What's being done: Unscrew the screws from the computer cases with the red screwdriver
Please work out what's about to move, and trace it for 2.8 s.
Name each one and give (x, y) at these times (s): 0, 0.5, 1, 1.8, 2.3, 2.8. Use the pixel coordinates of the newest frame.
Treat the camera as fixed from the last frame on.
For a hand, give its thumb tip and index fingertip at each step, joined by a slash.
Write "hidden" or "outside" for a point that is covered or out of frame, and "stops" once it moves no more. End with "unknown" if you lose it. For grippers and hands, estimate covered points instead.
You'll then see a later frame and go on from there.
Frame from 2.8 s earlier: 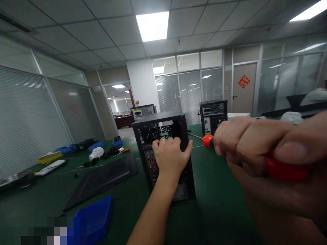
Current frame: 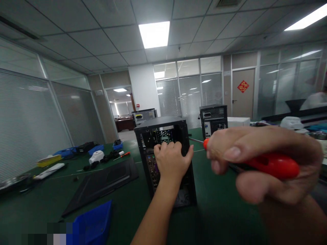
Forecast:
red and black screwdriver: (240, 155) (226, 136) (234, 142) (222, 184) (205, 176) (215, 164)
left hand: (190, 147)/(180, 152) (190, 146)/(179, 151) (189, 147)/(180, 151) (185, 146)/(187, 134) (209, 166)/(211, 152) (229, 171)/(219, 149)
right hand: (240, 192)/(225, 158) (252, 138)/(222, 115) (229, 152)/(244, 135) (188, 225)/(204, 194) unknown

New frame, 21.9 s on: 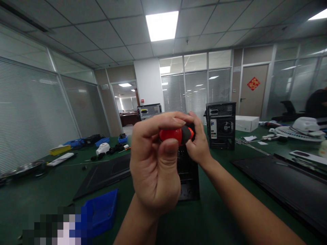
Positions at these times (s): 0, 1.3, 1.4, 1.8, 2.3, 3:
red and black screwdriver: (180, 135) (193, 156) (192, 155) (174, 154) (174, 146) (180, 146)
left hand: (182, 145)/(179, 128) (245, 178)/(209, 147) (245, 185)/(207, 145) unknown

